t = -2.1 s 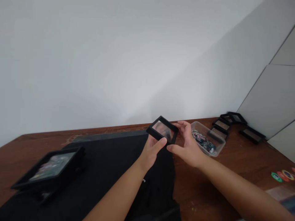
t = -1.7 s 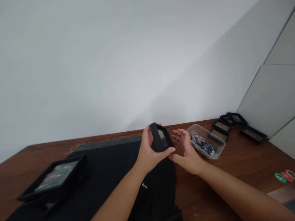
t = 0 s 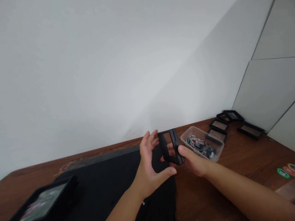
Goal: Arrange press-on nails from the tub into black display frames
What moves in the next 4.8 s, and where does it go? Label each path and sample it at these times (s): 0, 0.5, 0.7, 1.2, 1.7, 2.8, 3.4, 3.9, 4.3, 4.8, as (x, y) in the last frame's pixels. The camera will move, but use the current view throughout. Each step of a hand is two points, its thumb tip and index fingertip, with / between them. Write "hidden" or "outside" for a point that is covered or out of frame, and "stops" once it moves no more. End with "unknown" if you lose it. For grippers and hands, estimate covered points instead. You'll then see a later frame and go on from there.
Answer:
black hinged display frame: (171, 147) (156, 144) (158, 149) (168, 145) (167, 152) (168, 148) (169, 148) (169, 151) (168, 153) (166, 150)
left hand: (173, 168)/(149, 131) (151, 143)/(150, 137) (154, 149)/(162, 142) (158, 150)/(150, 135) (162, 152)/(163, 138) (166, 151)/(152, 146) (170, 150)/(163, 157) (169, 151)/(163, 158) (169, 153)/(163, 156) (172, 155)/(167, 154)
right hand: (177, 147)/(162, 152) (165, 156)/(166, 138) (161, 168)/(166, 135) (169, 151)/(178, 150) (174, 151)/(179, 155) (179, 157)/(178, 154) (180, 157)/(178, 154) (175, 159)/(172, 158) (167, 162)/(174, 164) (167, 161)/(171, 167)

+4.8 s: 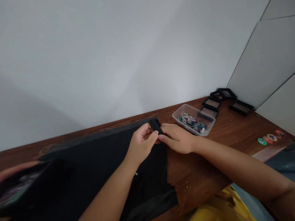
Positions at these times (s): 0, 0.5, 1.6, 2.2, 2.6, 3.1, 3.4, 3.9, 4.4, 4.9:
black hinged display frame: (156, 127) (157, 125) (160, 138) (160, 136) (160, 135) (162, 137) stops
small bunch of teal press-on nails: hidden hidden hidden hidden hidden hidden hidden hidden (176, 111) (162, 125)
left hand: (162, 132)/(157, 131) (160, 129)/(159, 128) (152, 147)/(149, 130) (151, 148)/(146, 125) (152, 150)/(151, 126) (153, 148)/(148, 129) (153, 144)/(150, 131) (155, 141)/(152, 130) (142, 125)/(137, 122) (168, 138)/(154, 118)
right hand: (157, 137)/(161, 143) (158, 128)/(167, 135) (161, 123)/(164, 124) (167, 117)/(177, 115) (170, 116)/(177, 116) (183, 105)/(186, 110) (186, 122)/(186, 118) (190, 119)/(186, 117) (177, 111)/(175, 109) (161, 124)/(164, 118)

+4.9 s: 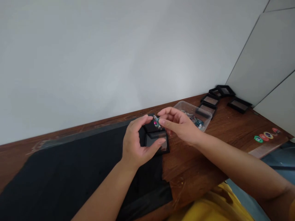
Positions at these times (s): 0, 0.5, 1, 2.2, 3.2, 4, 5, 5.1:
left hand: (163, 135)/(149, 115) (158, 127)/(157, 121) (157, 127)/(158, 122) (151, 132)/(150, 135) (155, 145)/(158, 140) (154, 137)/(158, 139) (159, 140)/(161, 142) (160, 140)/(161, 143)
right hand: (155, 122)/(159, 115) (154, 125)/(157, 121) (155, 123)/(157, 119) stops

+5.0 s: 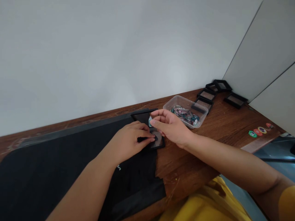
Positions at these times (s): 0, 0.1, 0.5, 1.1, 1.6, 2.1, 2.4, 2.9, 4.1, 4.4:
left hand: (153, 136)/(155, 139) (154, 136)/(155, 139) (152, 132)/(152, 135) (154, 133)/(156, 133) (158, 136)/(158, 133) (154, 129)/(154, 133) (152, 134)/(150, 139) (150, 134)/(146, 139) unknown

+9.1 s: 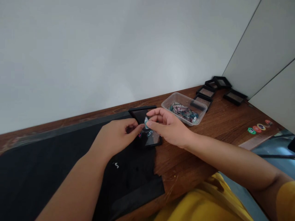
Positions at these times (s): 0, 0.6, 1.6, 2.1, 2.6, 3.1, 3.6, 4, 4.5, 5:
small bunch of teal press-on nails: (147, 122) (146, 123) (146, 122) (146, 126) (145, 127) (145, 125) (145, 125) (143, 126) stops
left hand: (142, 126)/(134, 133) (148, 127)/(147, 115) (148, 126)/(147, 118) (147, 131)/(148, 121) (147, 133)/(148, 122) (146, 131)/(145, 122) (147, 130)/(146, 121) (147, 131)/(146, 122) (146, 130)/(144, 123) (146, 128)/(144, 123)
right hand: (141, 125)/(148, 116) (141, 127)/(148, 117) (141, 125)/(148, 116) (139, 130)/(145, 116) (139, 133)/(146, 118) (138, 135)/(146, 118) (137, 136)/(146, 119) (137, 136)/(146, 117) (135, 134)/(148, 118) (135, 130)/(144, 117)

